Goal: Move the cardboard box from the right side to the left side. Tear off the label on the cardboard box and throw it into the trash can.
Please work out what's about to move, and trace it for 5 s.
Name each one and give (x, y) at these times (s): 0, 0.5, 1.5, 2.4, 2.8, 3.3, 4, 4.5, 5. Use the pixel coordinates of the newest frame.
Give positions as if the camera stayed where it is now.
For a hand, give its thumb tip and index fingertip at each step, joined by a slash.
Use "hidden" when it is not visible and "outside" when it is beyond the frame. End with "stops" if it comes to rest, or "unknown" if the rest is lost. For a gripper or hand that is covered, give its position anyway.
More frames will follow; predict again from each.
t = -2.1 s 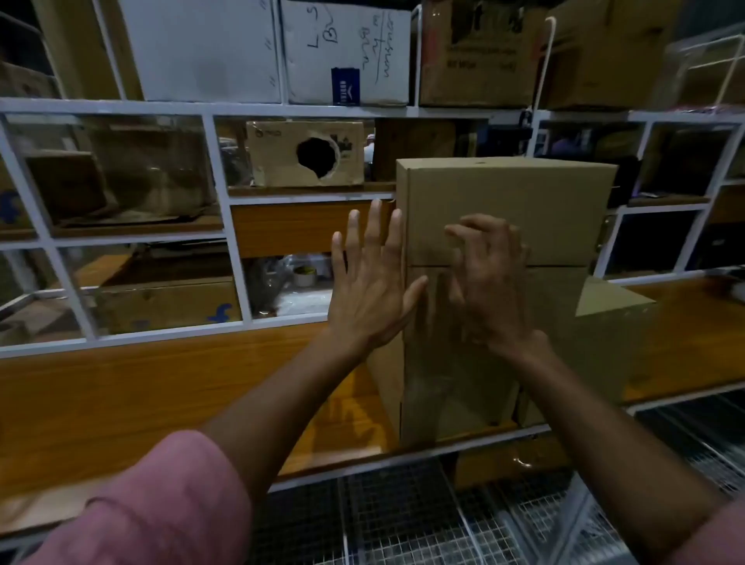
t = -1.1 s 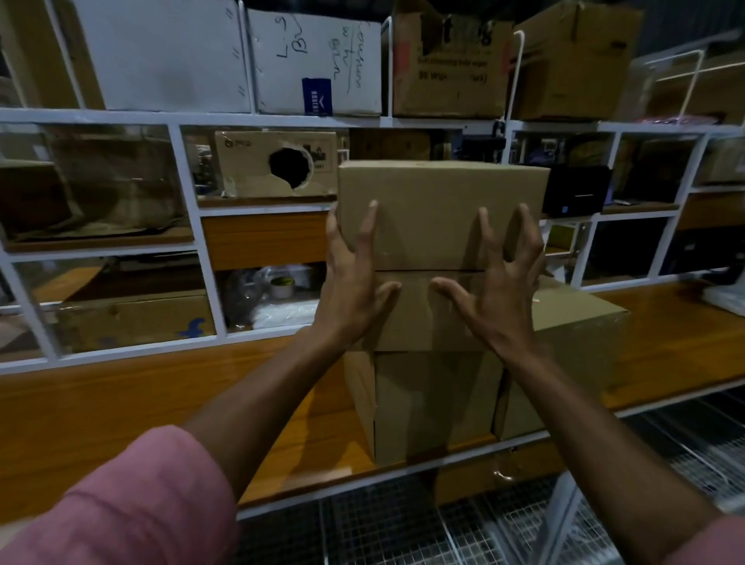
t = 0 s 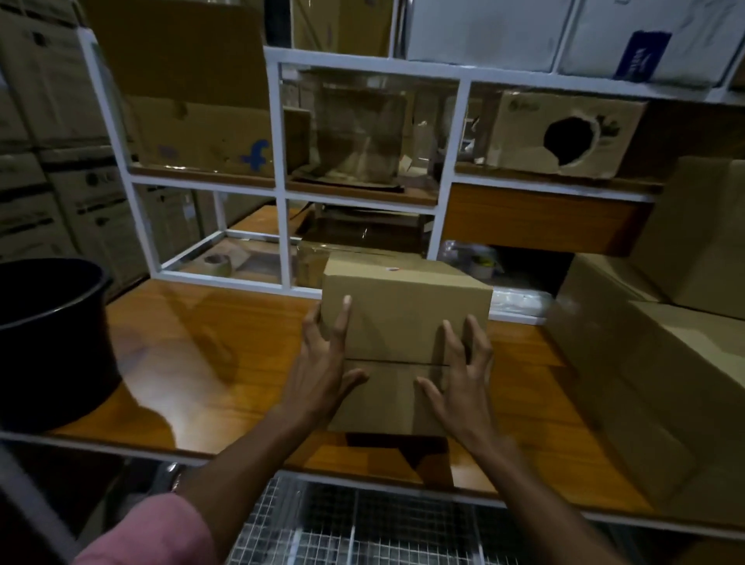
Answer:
plain brown cardboard box: (402, 344) (380, 331) (351, 320) (339, 327) (340, 330) (341, 334) (348, 338) (351, 341) (349, 323)
small white and orange label: (392, 268) (392, 268) (392, 268) (301, 272) (304, 273) (304, 273) (316, 266) (307, 247) (206, 213)
left hand: (372, 375)/(345, 295) (348, 333)/(316, 287) (323, 284)/(314, 284) (303, 271)/(307, 279) (303, 272)/(301, 284) (307, 272)/(299, 282) (307, 272)/(301, 283) (305, 270)/(298, 282) (221, 264)/(220, 279)
right hand: (416, 382)/(445, 321) (411, 355)/(436, 329) (362, 286)/(362, 285) (320, 285)/(322, 282) (324, 285)/(322, 284) (324, 281)/(328, 283) (335, 264)/(337, 268) (329, 247)/(328, 252) (235, 211)/(234, 218)

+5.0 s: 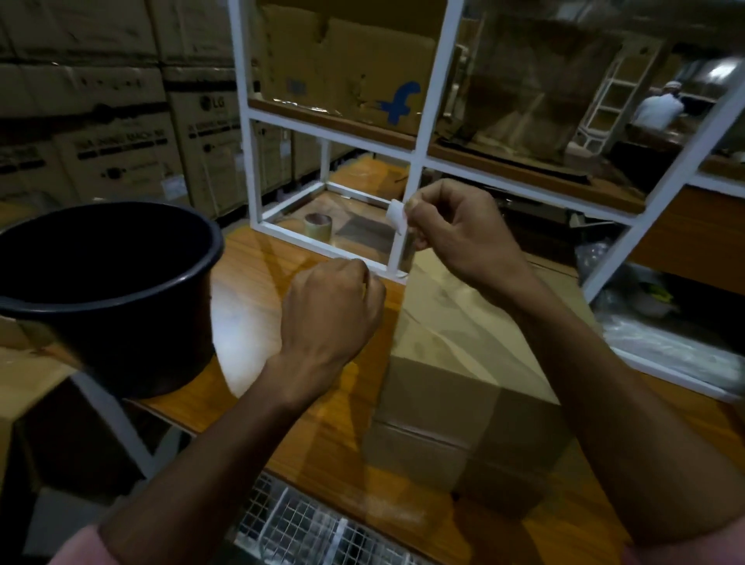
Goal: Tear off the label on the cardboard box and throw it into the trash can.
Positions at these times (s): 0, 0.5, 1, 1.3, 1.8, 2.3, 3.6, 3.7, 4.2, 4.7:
small white and orange label: (397, 215) (144, 224) (134, 236) (113, 258) (113, 262) (118, 258) (124, 298) (126, 298) (130, 298) hidden
left hand: (369, 272)/(362, 290) (284, 308)/(274, 291) (192, 290)/(197, 292) (77, 248)/(90, 259) (72, 255)/(81, 272) (79, 255)/(84, 267) (80, 250)/(100, 240) (81, 250)/(99, 240) (81, 252)/(101, 246) (155, 264)/(160, 236)
right hand: (410, 201)/(405, 211) (150, 212)/(161, 223) (136, 222)/(149, 230) (130, 247)/(137, 251) (132, 247)/(139, 252) (143, 250)/(137, 252) (138, 286)/(127, 295) (140, 286)/(129, 296) (128, 271)/(122, 297) (158, 219)/(170, 212)

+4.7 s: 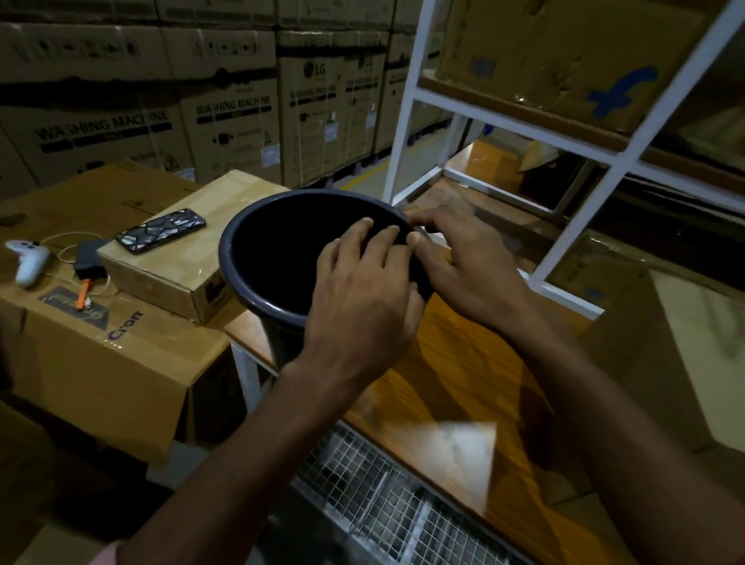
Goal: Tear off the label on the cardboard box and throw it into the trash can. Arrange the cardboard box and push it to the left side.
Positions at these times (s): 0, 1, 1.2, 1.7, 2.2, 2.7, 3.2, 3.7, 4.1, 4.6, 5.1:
plain brown cardboard box: (669, 384) outside outside outside outside outside outside outside (699, 389) (595, 305) (596, 288)
left hand: (411, 285)/(403, 249) outside outside outside outside outside outside outside/(740, 376) (699, 349)/(645, 334) (586, 275)/(564, 256) (593, 274)/(569, 241)
right hand: (412, 233)/(406, 220) outside outside outside outside outside outside outside (711, 401)/(724, 335) (606, 320)/(630, 273) (607, 307)/(634, 261)

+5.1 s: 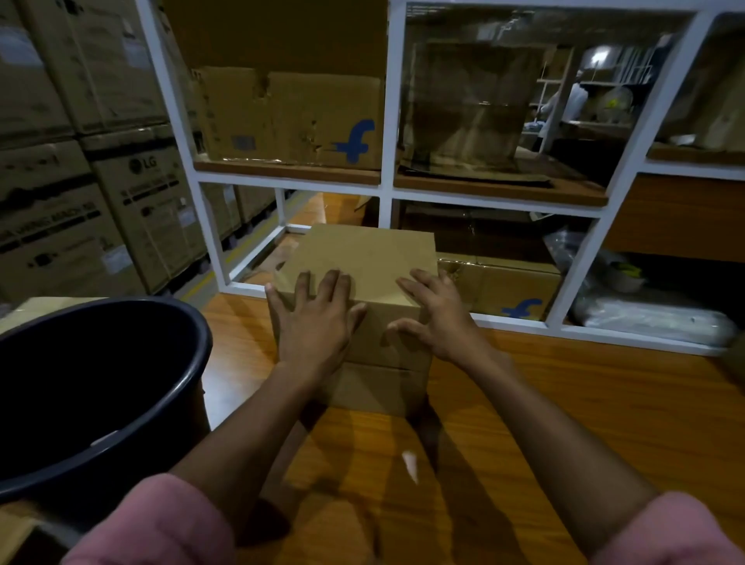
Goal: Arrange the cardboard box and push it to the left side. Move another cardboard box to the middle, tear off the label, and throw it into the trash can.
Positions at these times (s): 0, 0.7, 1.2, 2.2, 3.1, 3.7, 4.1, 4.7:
plain brown cardboard box: (359, 315) (360, 313) (360, 314) (357, 304) (376, 318) stops
left hand: (361, 301)/(344, 275) (373, 298)/(348, 266) (399, 337)/(379, 281) (391, 338)/(369, 274) outside outside outside outside
right hand: (390, 322)/(401, 275) (397, 306)/(411, 269) (433, 345)/(443, 289) (423, 318)/(438, 271) outside outside outside outside

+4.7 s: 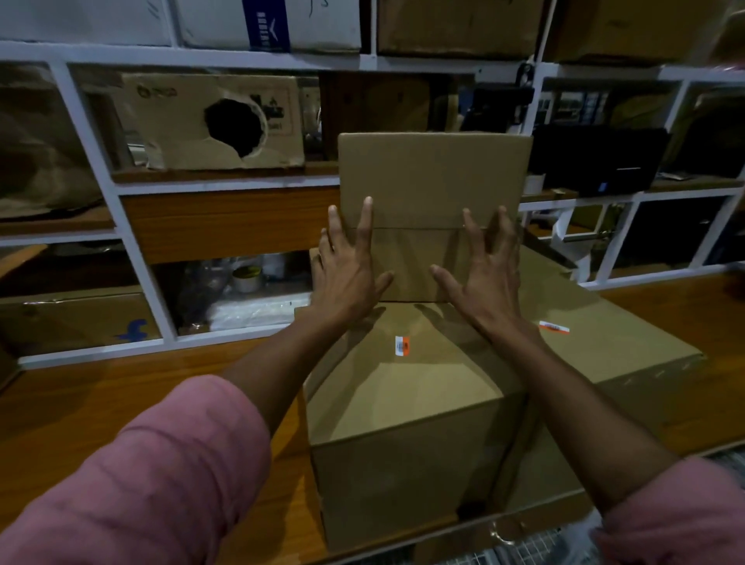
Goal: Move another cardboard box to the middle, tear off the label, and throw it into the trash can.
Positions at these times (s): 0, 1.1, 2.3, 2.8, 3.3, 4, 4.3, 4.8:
plain brown cardboard box: (433, 218) (153, 277) outside outside outside (36, 435) (55, 432) (83, 427)
left hand: (396, 274)/(366, 199) (34, 375)/outside outside outside outside outside outside outside
right hand: (433, 266)/(467, 210) (74, 381)/(82, 294) outside outside outside outside outside outside

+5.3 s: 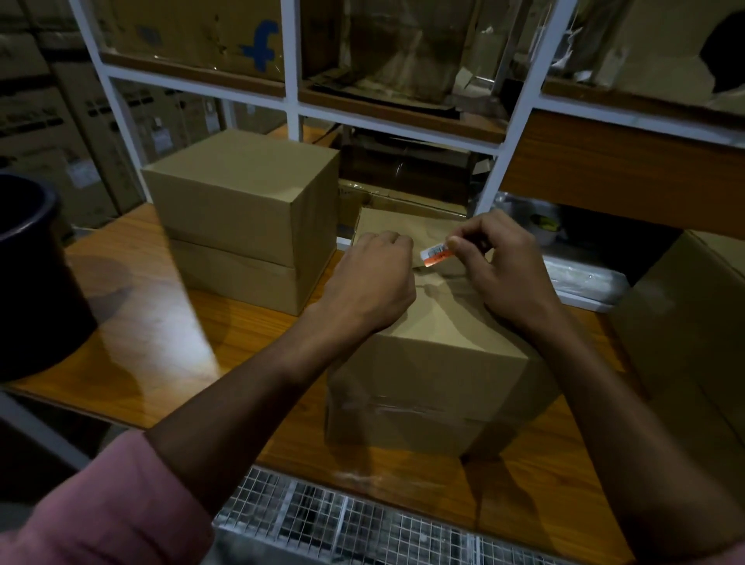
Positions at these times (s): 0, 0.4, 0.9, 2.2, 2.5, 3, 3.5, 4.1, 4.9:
plain brown cardboard box: (436, 335) (260, 282) stops
small white and orange label: (435, 254) (296, 198) outside outside outside outside outside hidden hidden
left hand: (409, 259)/(411, 245) (285, 235)/(285, 245) (80, 255)/(85, 259) outside outside outside outside outside (35, 179)/(35, 182)
right hand: (454, 240)/(451, 241) (327, 190)/(324, 185) outside outside outside outside outside outside (53, 163)/(57, 167)

